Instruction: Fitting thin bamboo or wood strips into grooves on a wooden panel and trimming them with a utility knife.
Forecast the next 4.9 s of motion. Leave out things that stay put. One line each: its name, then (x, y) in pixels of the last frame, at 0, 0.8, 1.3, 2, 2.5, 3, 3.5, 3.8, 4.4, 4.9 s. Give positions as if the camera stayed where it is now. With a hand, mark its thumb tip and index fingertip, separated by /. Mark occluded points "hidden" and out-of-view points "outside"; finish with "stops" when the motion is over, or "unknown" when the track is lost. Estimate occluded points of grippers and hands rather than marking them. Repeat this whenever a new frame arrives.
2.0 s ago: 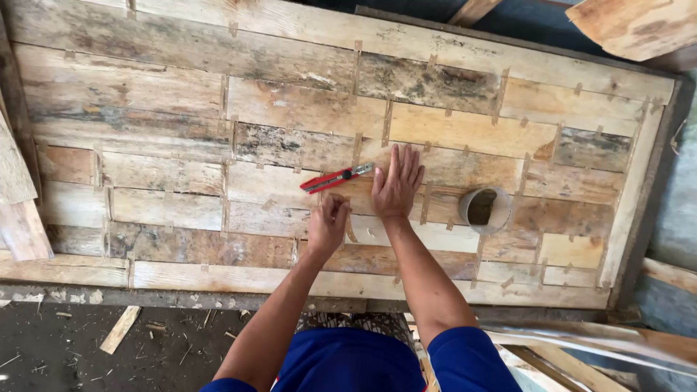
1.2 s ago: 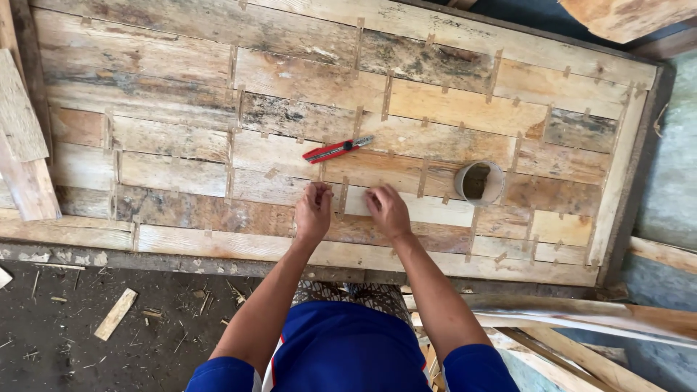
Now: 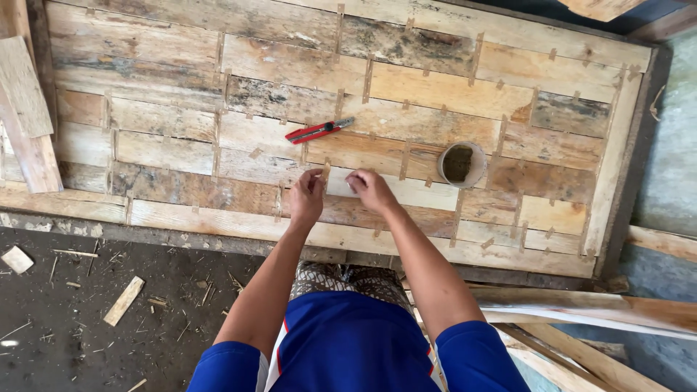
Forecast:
clear plastic cup with dark sponge: (462, 164) (462, 164) (471, 154) (466, 156) (455, 148) (453, 154) stops
thin brown paper tape strip: (326, 174) (436, 167) (459, 159) (454, 170) (428, 173) (393, 183) (363, 195) (352, 204) (346, 205) (345, 202)
left hand: (321, 177)/(321, 172) (425, 174)/(418, 174) (450, 168)/(441, 177) (449, 176)/(442, 184) (420, 180)/(418, 182) (383, 192)/(382, 194) (353, 206)/(353, 203) (346, 213)/(346, 215) (342, 217)/(339, 219) (340, 217)/(338, 217)
right hand: (349, 181)/(347, 181) (446, 164)/(446, 165) (470, 156)/(497, 147) (459, 158)/(488, 155) (475, 148)/(475, 152) (404, 177)/(408, 172) (374, 187)/(377, 186) (360, 193)/(363, 191) (346, 193)/(351, 191) (345, 191)/(350, 190)

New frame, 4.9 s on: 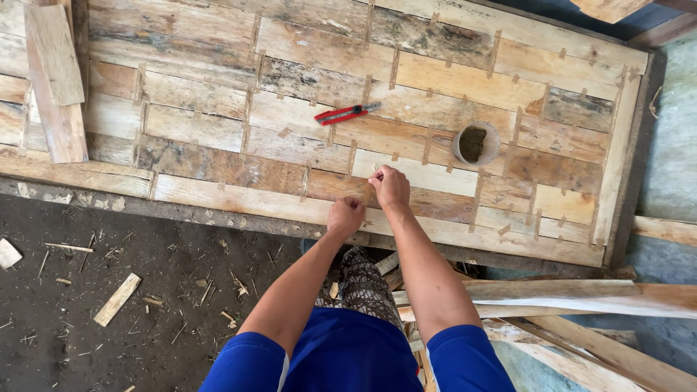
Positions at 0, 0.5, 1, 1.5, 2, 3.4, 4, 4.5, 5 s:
thin brown paper tape strip: (368, 191) (368, 191) (366, 192) (365, 194) (365, 195) (345, 177) (343, 177) (342, 171) (343, 171)
left hand: (362, 205)/(359, 206) (362, 205)/(359, 206) (362, 204)/(358, 207) (362, 204)/(359, 207) (366, 204)/(362, 207) (351, 175)/(348, 181) stops

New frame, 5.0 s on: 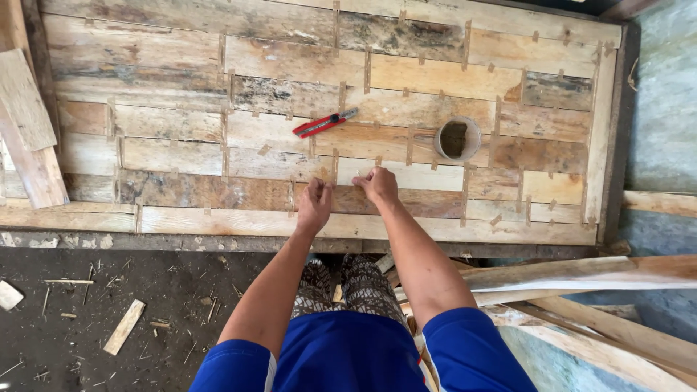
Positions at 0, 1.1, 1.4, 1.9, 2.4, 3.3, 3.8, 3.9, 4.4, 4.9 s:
thin brown paper tape strip: (323, 181) (333, 211) (338, 202) (394, 197) (446, 161) (455, 143) (457, 141) (452, 143) (411, 176) (353, 206)
left hand: (329, 183)/(327, 190) (334, 217)/(329, 216) (338, 207)/(335, 205) (396, 198)/(393, 195) (433, 166)/(430, 164) (445, 148)/(444, 145) (436, 154)/(433, 149) (430, 157)/(427, 152) (399, 187)/(396, 182) (339, 223)/(338, 212)
right hand: (352, 181)/(368, 183) (352, 216)/(365, 212) (365, 210)/(368, 208) (400, 195)/(401, 196) (460, 156)/(459, 158) (447, 141)/(470, 142) (466, 133)/(469, 142) (484, 133)/(484, 136) (427, 162)/(426, 163) (368, 189)/(368, 190)

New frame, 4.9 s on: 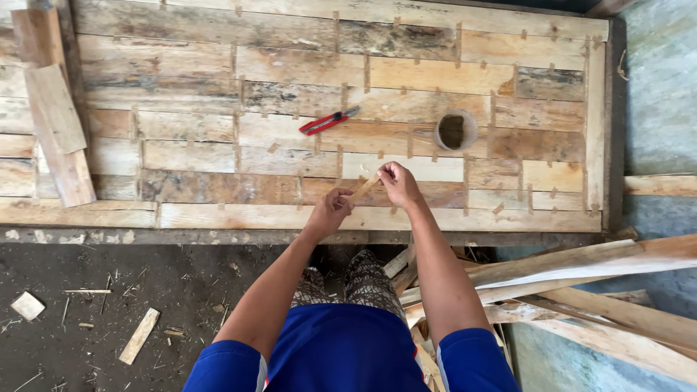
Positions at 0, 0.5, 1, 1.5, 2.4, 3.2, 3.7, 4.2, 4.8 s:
thin brown paper tape strip: (365, 188) (350, 206) (349, 214) (348, 225) (347, 219) (348, 221) (346, 223) stops
left hand: (353, 204)/(351, 196) (346, 211)/(342, 209) (346, 218)/(341, 222) (343, 216)/(335, 223) (334, 227)/(345, 202) (334, 229)/(348, 206) (335, 231)/(350, 206) (334, 223)/(345, 208) (340, 236)/(348, 219)
right hand: (378, 172)/(379, 173) (357, 192)/(359, 195) (354, 199)/(358, 200) (354, 200)/(357, 201) (353, 200)/(356, 200) (357, 192)/(364, 190) (347, 201)/(367, 199) (349, 205)/(369, 198) (349, 208)/(369, 197)

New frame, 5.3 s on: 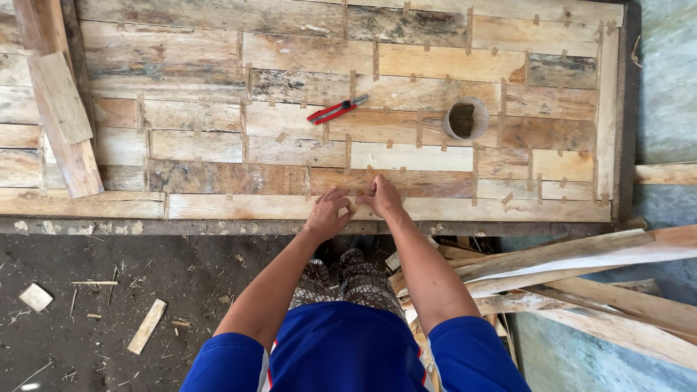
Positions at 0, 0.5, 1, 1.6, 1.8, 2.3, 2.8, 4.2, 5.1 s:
thin brown paper tape strip: (351, 208) (350, 204) (349, 202) (346, 202) (347, 204) (343, 201) (337, 193) (331, 187) (336, 195)
left hand: (350, 216)/(349, 210) (347, 214)/(347, 206) (350, 209)/(347, 199) (347, 211)/(345, 204) (347, 214)/(346, 209) (345, 209)/(344, 205) (342, 201)/(338, 195) (339, 196)/(336, 192) (341, 204)/(334, 199)

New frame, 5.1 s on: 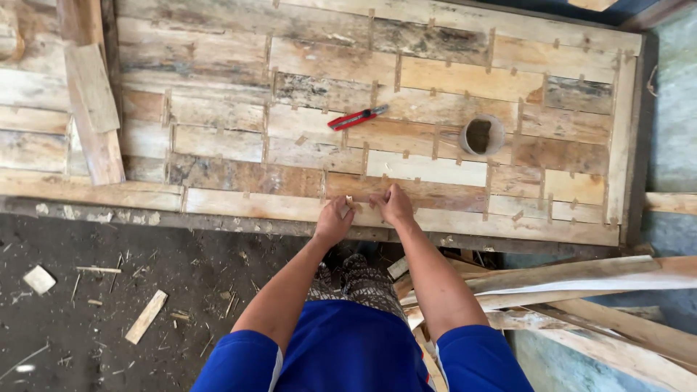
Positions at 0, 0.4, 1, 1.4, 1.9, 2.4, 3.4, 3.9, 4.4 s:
clear plastic cup with dark sponge: (481, 136) (481, 136) (481, 136) (481, 136) (481, 136) (481, 136) (479, 148) (405, 160) (389, 158)
thin brown paper tape strip: (348, 201) (346, 204) (341, 200) (335, 201) (351, 203) (395, 185) (401, 179) (378, 171) (385, 165)
left hand: (354, 210)/(347, 205) (351, 210)/(344, 206) (350, 210)/(346, 210) (342, 209)/(336, 211) (348, 201)/(351, 207) (391, 188)/(392, 193) (396, 186)/(394, 185) (373, 178)/(372, 176) (377, 170)/(376, 164)
right hand: (369, 197)/(388, 198) (368, 203)/(388, 199) (370, 201)/(390, 198) (369, 193)/(367, 199) (368, 198)/(370, 200) (399, 186)/(401, 186) (476, 162)/(476, 160) (411, 172)/(421, 164) (408, 161)/(414, 158)

